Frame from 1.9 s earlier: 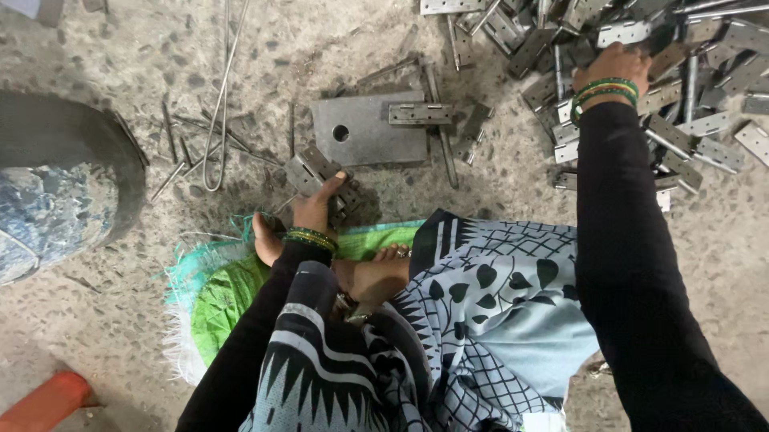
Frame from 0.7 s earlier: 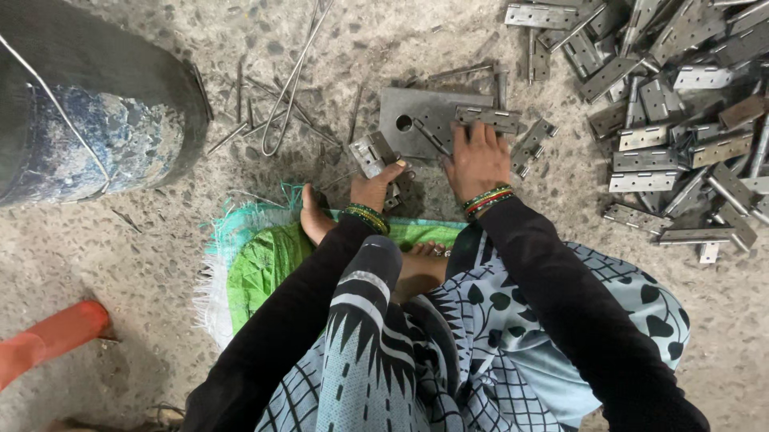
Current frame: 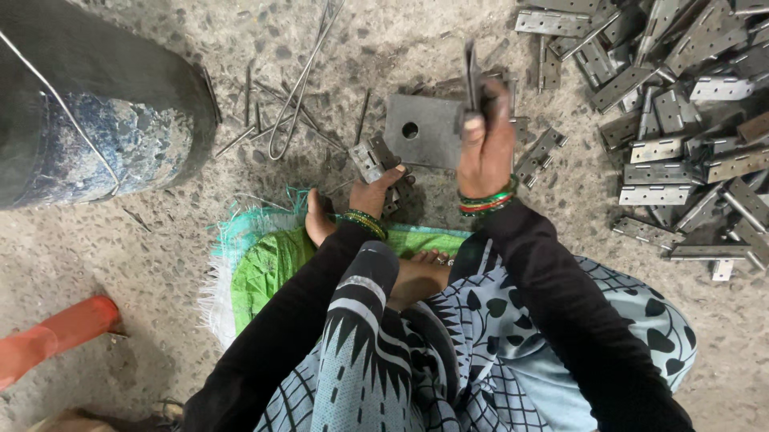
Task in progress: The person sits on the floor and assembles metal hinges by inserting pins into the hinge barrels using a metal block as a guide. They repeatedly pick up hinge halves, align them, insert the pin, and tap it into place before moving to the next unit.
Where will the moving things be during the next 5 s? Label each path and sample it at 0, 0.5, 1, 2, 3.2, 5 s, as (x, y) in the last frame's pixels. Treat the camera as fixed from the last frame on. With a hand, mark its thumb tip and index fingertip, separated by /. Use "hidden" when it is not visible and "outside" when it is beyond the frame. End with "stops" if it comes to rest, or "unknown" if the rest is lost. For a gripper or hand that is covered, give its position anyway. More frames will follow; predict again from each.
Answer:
steel bolt used as hammer: (517, 130) (517, 130) (517, 130) (502, 135) (554, 144) (513, 96)
stack of metal hinges: (379, 168) (375, 169) (373, 159) (394, 146) (434, 143) hidden
metal hinge: (517, 130) (517, 130) (517, 130) (517, 130) (517, 130) (475, 129)
metal hinge: (472, 82) (430, 129) (401, 158) hidden hidden hidden
left hand: (397, 170)/(394, 170) (395, 164)/(389, 167) (393, 157)/(386, 151) (415, 157)/(407, 143) (448, 157)/(451, 131) unknown
right hand: (473, 118)/(464, 104) (432, 144)/(444, 159) (412, 171)/(425, 162) (492, 182)/(512, 161) (519, 177)/(519, 154) (472, 141)/(480, 145)

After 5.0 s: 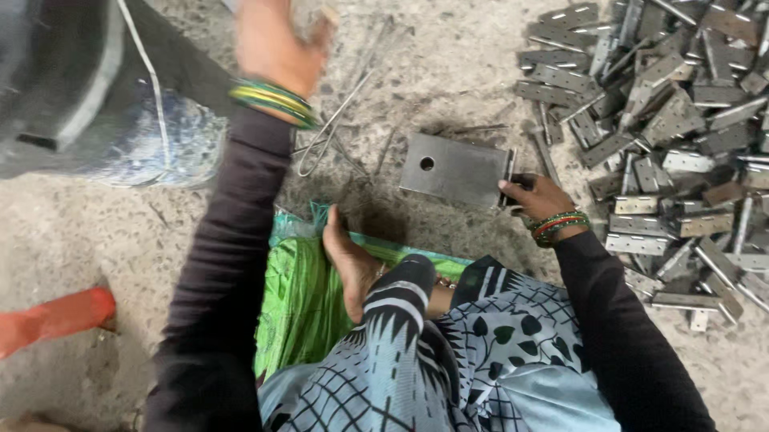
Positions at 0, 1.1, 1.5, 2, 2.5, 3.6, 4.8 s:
steel bolt used as hammer: (544, 156) (546, 159) (563, 148) (543, 129) (548, 128) (559, 127) (473, 159)
metal hinge: (508, 178) (492, 142) (494, 143) (493, 148) (489, 155) (454, 165) (434, 164)
right hand: (504, 187)/(509, 193) (549, 190)/(573, 178) (567, 145)/(556, 149) (539, 176)/(520, 179) (543, 174)/(524, 180) (559, 172)/(547, 188) (500, 184)/(507, 200)

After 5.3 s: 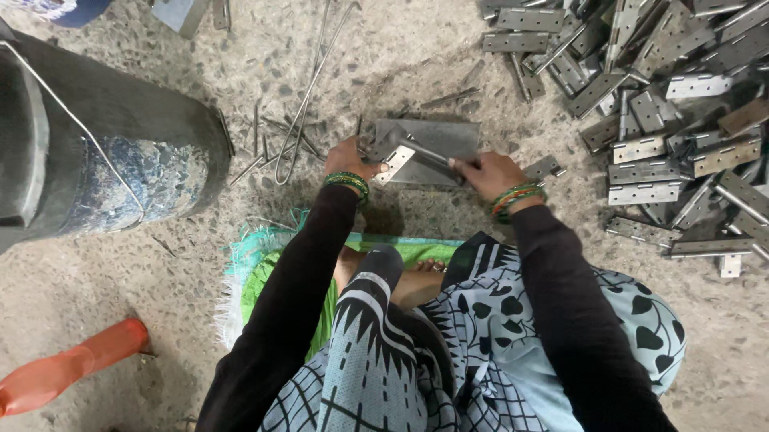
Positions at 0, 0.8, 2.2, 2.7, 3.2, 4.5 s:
steel bolt used as hammer: (430, 155) (497, 56) (490, 134) stops
metal hinge: (394, 163) (412, 128) (372, 146) hidden hidden hidden
metal hinge: hidden hidden hidden (593, 107) (475, 112) hidden
left hand: (387, 170)/(357, 147) (411, 150)/(393, 127) (359, 145)/(354, 130) (389, 182)/(398, 176) (397, 187)/(408, 182) (387, 187)/(397, 190)
right hand: (452, 164)/(469, 174) (510, 110)/(507, 117) (614, 137)/(620, 120) (584, 117)/(602, 89) (466, 120)/(483, 120) (519, 83)/(539, 40)

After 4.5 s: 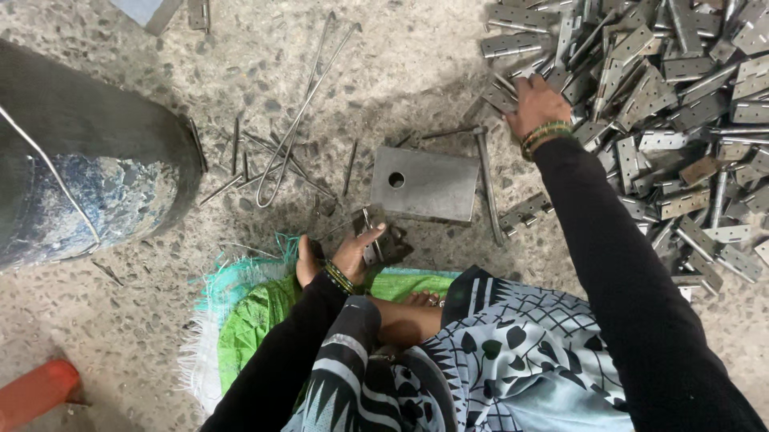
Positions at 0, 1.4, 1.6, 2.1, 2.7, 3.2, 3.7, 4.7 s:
metal hinge: (505, 94) (435, 191) (404, 198) hidden hidden hidden hidden hidden
metal hinge: hidden (498, 177) (498, 177) (494, 170) (484, 163) (408, 200) (382, 234) hidden
left hand: (378, 227)/(385, 226) (380, 233)/(388, 227) (367, 229)/(382, 222) (373, 228)/(378, 228) (372, 229)/(380, 229) (371, 230)/(377, 223) (378, 233)/(376, 226) (375, 243)/(374, 225)
right hand: (505, 121)/(524, 81) (451, 190)/(459, 181) (420, 213)/(426, 204) (495, 183)/(521, 172) (475, 174)/(481, 154) (418, 211)/(429, 213) (395, 242)/(406, 234) (520, 111)/(550, 88)

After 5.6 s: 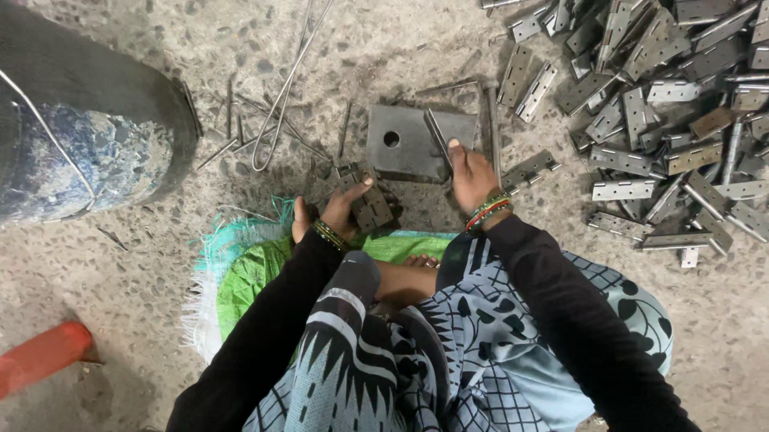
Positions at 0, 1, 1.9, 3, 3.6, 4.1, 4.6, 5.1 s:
stack of metal hinges: (367, 199) (361, 198) (368, 191) (367, 185) (365, 183) (358, 186) (360, 179) (365, 175)
metal hinge: (439, 138) (381, 185) hidden hidden hidden hidden hidden hidden
metal hinge: (536, 91) (536, 91) (541, 86) (508, 59) (407, 141) (372, 173) (377, 162) hidden
right hand: (456, 139)/(458, 147) (392, 193)/(402, 185) (529, 97)/(572, 79) (503, 92)/(501, 83) (419, 164)/(428, 169) (387, 192)/(404, 179) (402, 163)/(401, 153) (422, 135)/(427, 129)

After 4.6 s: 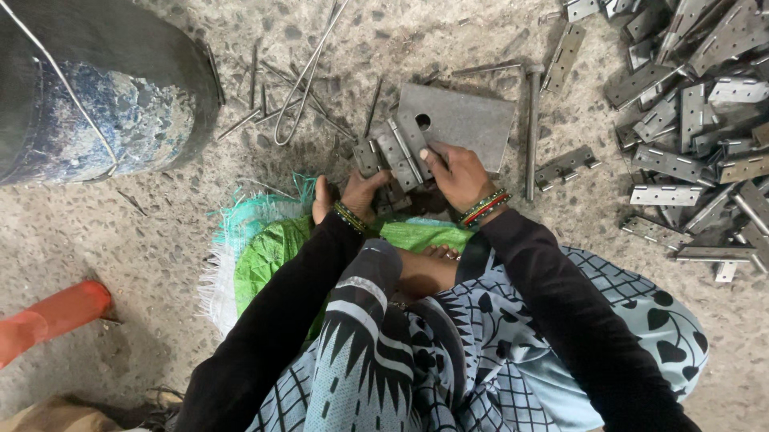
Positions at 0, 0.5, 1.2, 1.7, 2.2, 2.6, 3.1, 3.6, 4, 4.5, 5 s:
steel bolt used as hammer: (532, 132) (532, 132) (532, 132) (532, 132) (532, 132) (532, 132) (532, 132) (552, 103) (495, 127) (487, 134) (598, 120)
stack of metal hinges: (379, 168) (383, 164) (386, 164) (383, 166) (383, 169) (381, 172) (389, 170) (477, 117) (474, 126) (462, 121) (314, 80)
metal hinge: (562, 58) (562, 58) (564, 95) (497, 97) (416, 172) (418, 169) hidden hidden hidden hidden hidden
left hand: (386, 169)/(387, 159) (385, 170)/(389, 163) (386, 164)/(390, 157) (387, 163)/(391, 156) (390, 168)/(390, 160) (387, 170)/(389, 158) (394, 172)/(395, 161) (493, 141)/(490, 101) (484, 150)/(492, 112) (473, 139)/(479, 111) (334, 109)/(327, 77)
right hand: (426, 155)/(425, 145) (448, 126)/(454, 120) (580, 79)/(566, 88) (509, 117)/(491, 138) (424, 179)/(432, 164) (425, 174)/(426, 161) (462, 164)/(473, 152) (538, 125)/(552, 129) (514, 155)/(514, 163) (485, 169)/(497, 176) (540, 156)/(549, 152)

